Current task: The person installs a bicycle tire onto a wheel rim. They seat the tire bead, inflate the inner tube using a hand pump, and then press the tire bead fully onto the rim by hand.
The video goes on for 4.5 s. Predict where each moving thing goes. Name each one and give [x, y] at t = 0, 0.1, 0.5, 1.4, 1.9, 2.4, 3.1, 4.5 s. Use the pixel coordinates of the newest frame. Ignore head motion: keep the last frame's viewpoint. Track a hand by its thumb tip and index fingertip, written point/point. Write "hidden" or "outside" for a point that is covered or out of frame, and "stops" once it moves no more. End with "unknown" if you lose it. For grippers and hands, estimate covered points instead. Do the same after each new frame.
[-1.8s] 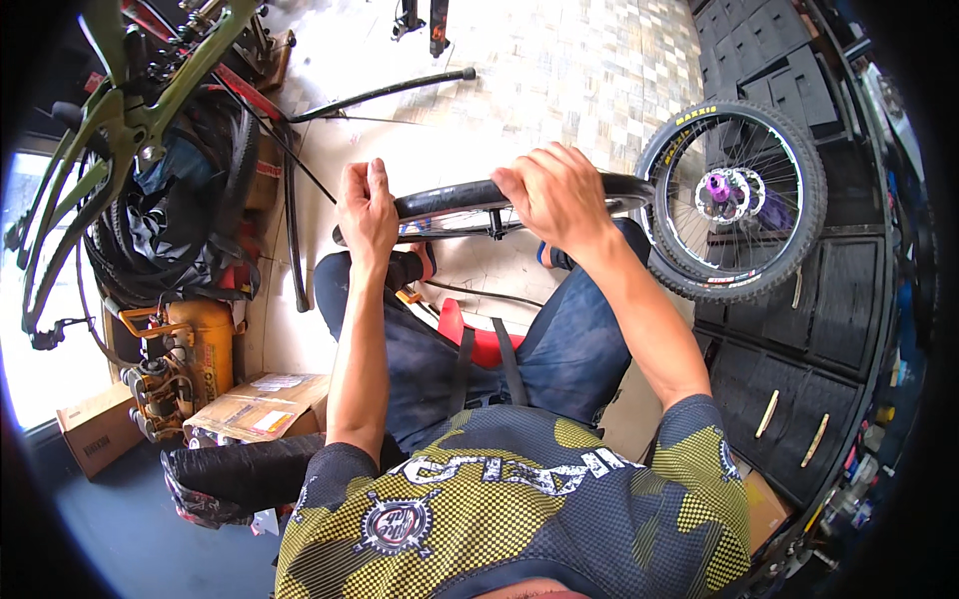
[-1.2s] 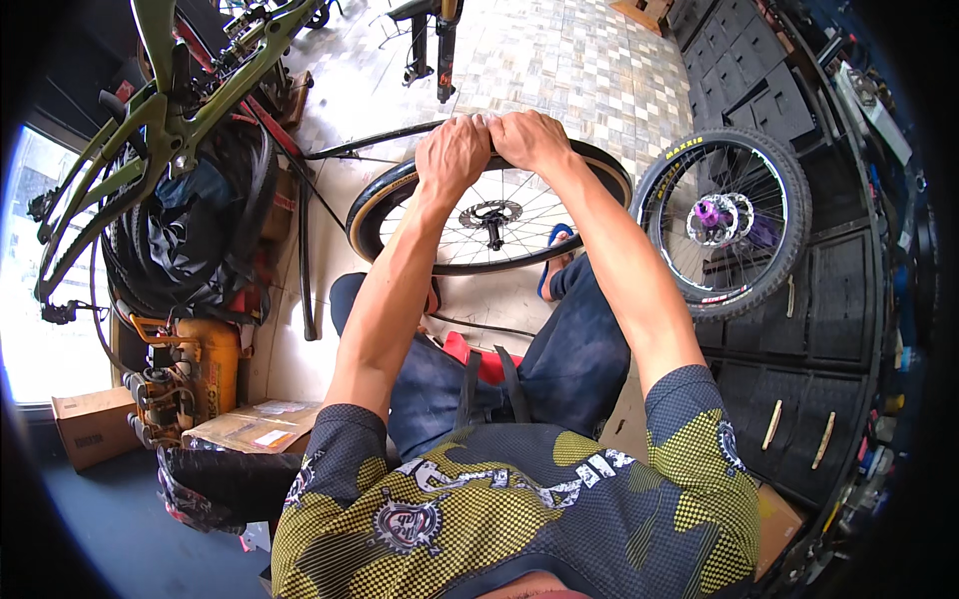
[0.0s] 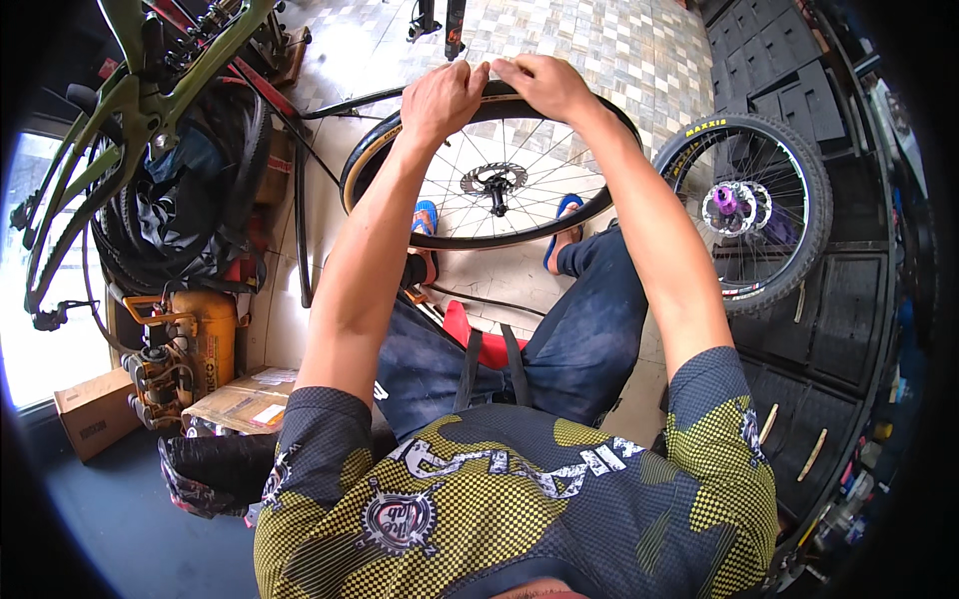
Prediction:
left hand: [484, 70]/[464, 82] [490, 78]/[466, 82] [508, 90]/[478, 76] [507, 73]/[475, 70] [474, 96]/[453, 78] [464, 82]/[447, 74] [469, 88]/[450, 79] [512, 69]/[492, 91]
right hand: [496, 70]/[512, 83] [515, 79]/[523, 82] [522, 81]/[532, 82] [516, 64]/[528, 68] [500, 93]/[516, 77] [481, 73]/[496, 70] [483, 79]/[496, 71] [544, 73]/[549, 95]

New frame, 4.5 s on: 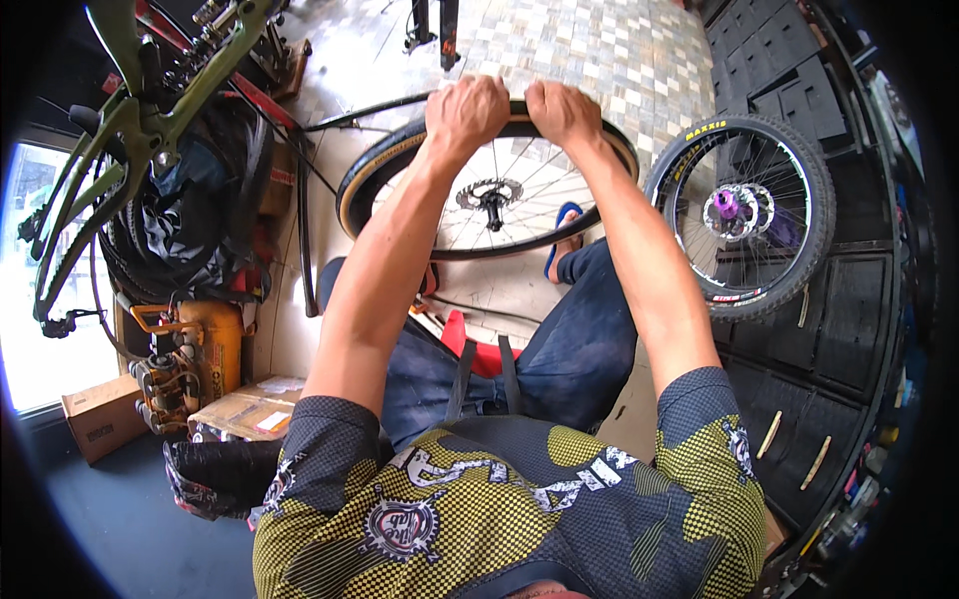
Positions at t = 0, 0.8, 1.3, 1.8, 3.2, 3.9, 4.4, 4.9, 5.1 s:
left hand: [498, 81]/[481, 103] [450, 88]/[441, 111] [450, 88]/[440, 105] [517, 112]/[490, 99] [452, 118]/[438, 108] [456, 95]/[441, 98] [436, 129]/[421, 122] [443, 113]/[423, 118] [447, 111]/[427, 117]
right hand: [531, 83]/[539, 104] [478, 81]/[493, 107] [471, 81]/[491, 102] [535, 110]/[540, 104] [485, 115]/[502, 100] [472, 92]/[490, 89] [465, 120]/[482, 106] [454, 105]/[472, 101] [455, 104]/[473, 101]

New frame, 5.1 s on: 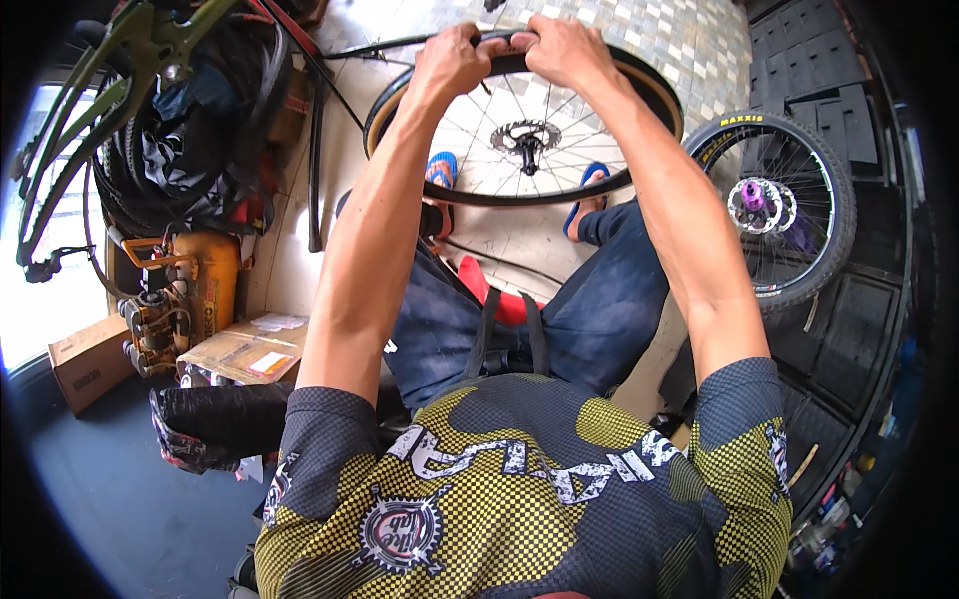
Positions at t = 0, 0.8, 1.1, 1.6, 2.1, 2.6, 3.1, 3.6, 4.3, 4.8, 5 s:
black bicycle wheel with tan-wall tire: [524, 129] [537, 131] [535, 124] [539, 128] [540, 109] [547, 91] [530, 82] [534, 84] [543, 82] [557, 72] [563, 70]
left hand: [504, 43]/[478, 47] [574, 55]/[538, 44] [567, 40]/[531, 29] [570, 59]/[540, 39] [530, 86]/[485, 71] [579, 96]/[536, 81] [539, 87]/[526, 75] [485, 161]/[476, 170] [482, 179]/[475, 167] [510, 192]/[499, 170] [510, 194]/[500, 172]
right hand: [514, 37]/[531, 38] [586, 58]/[589, 58] [576, 42]/[579, 43] [582, 57]/[585, 55] [613, 45]/[626, 15] [573, 87]/[574, 78] [517, 147]/[561, 91] [529, 107]/[558, 80] [524, 93]/[556, 83] [552, 60]/[579, 64] [557, 51]/[582, 59]

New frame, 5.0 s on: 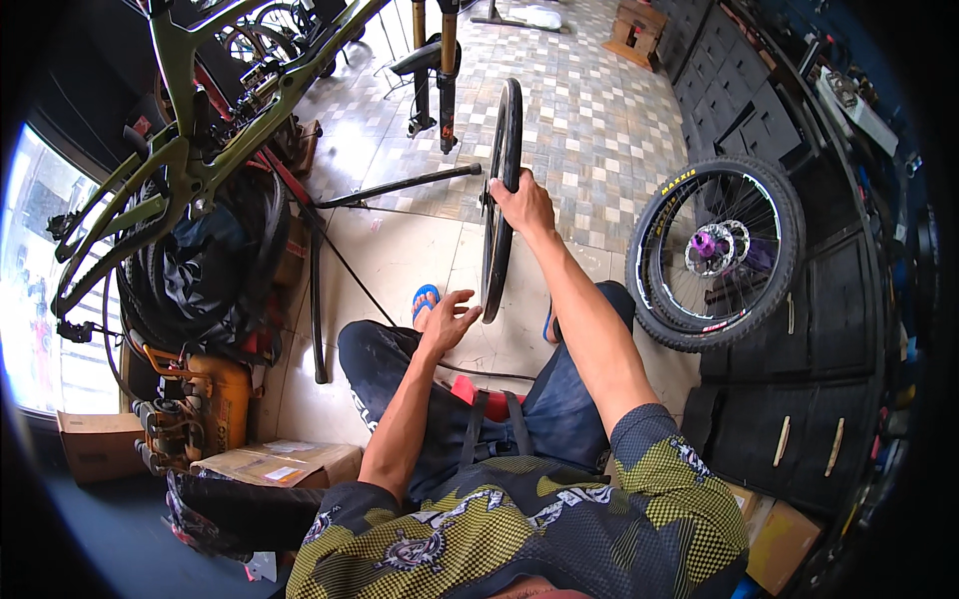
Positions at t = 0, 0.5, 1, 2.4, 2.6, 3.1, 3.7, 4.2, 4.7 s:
black bicycle wheel with tan-wall tire: [501, 196] [498, 196] [494, 194] [474, 235] [473, 236] [487, 258] [486, 232] [482, 218] [483, 232]
left hand: [480, 309]/[470, 293] [478, 310]/[471, 296] [469, 308]/[463, 308] [424, 209]/[421, 174] [445, 203]/[432, 172] [497, 214]/[482, 182] [492, 177]/[482, 152] [495, 163]/[485, 139] [478, 182]/[474, 153]
right hand: [492, 181]/[515, 183] [488, 178]/[511, 181] [488, 175]/[508, 178] [549, 258]/[548, 234] [580, 220]/[580, 192] [514, 218]/[513, 174] [504, 178]/[499, 152] [504, 163]/[498, 139] [490, 179]/[494, 150]

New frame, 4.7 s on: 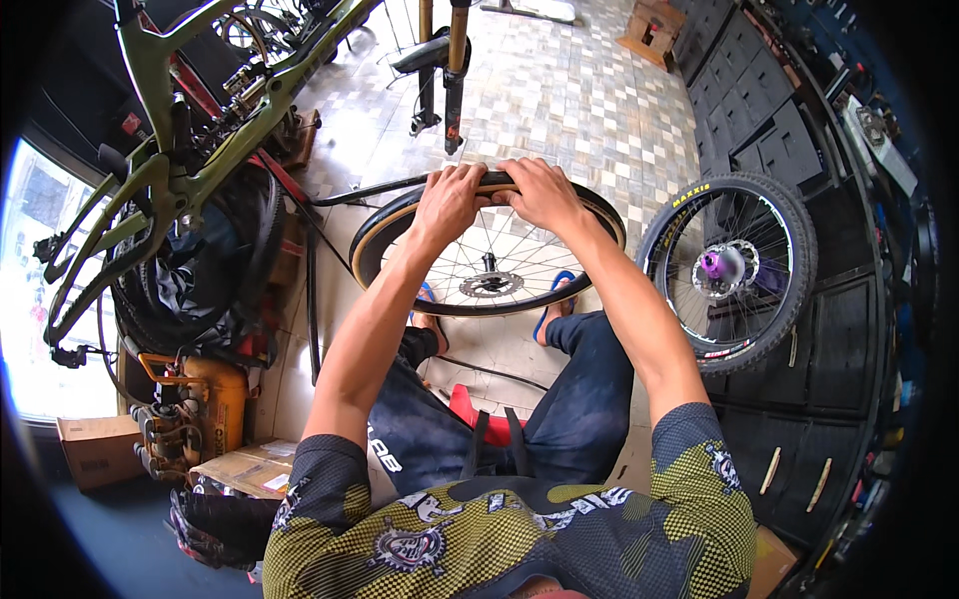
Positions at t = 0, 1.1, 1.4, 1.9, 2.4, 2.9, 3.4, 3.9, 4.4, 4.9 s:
black bicycle wheel with tan-wall tire: [489, 256] [487, 242] [490, 259] [494, 245] [493, 239] [500, 257] [495, 243] [489, 227] [488, 239] [494, 259]
left hand: [485, 201]/[482, 169] [488, 188]/[479, 159] [483, 211]/[474, 174] [503, 182]/[500, 156] [500, 178]/[498, 151] [478, 214]/[468, 180] [477, 196]/[465, 157] [481, 175]/[471, 143] [483, 188]/[473, 156] [459, 224]/[442, 191]
right hand: [499, 199]/[504, 166] [497, 186]/[494, 155] [514, 205]/[521, 173] [524, 182]/[522, 158] [515, 180]/[518, 151] [520, 220]/[539, 188] [494, 185]/[491, 157] [497, 169]/[492, 143] [499, 180]/[495, 150] [509, 211]/[518, 171]

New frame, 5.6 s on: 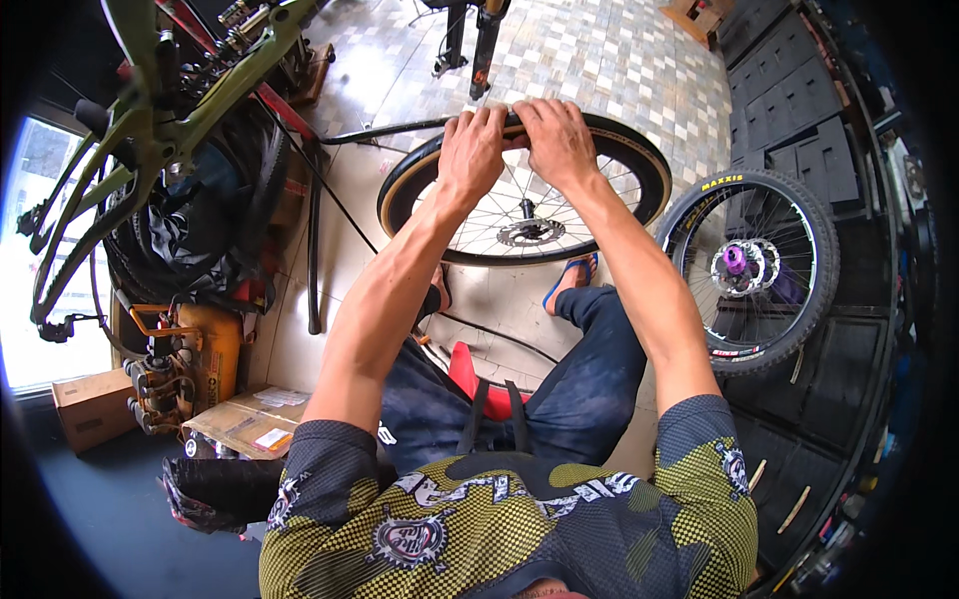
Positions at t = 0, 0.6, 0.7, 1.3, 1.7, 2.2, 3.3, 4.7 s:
black bicycle wheel with tan-wall tire: [526, 202] [523, 213] [527, 223] [496, 300] [503, 306] [500, 302] [512, 230] [514, 218]
left hand: [510, 136]/[501, 110] [507, 152]/[500, 120] [492, 179]/[481, 143] [439, 311]/[438, 282] [425, 338]/[428, 310] [435, 333]/[437, 304] [538, 158]/[535, 130] [536, 138]/[549, 115]
right hand: [535, 128]/[519, 106] [527, 144]/[517, 116] [530, 168]/[531, 130] [576, 331]/[599, 285] [633, 330]/[645, 305] [533, 343]/[546, 307] [555, 165]/[558, 133] [546, 152]/[560, 122]

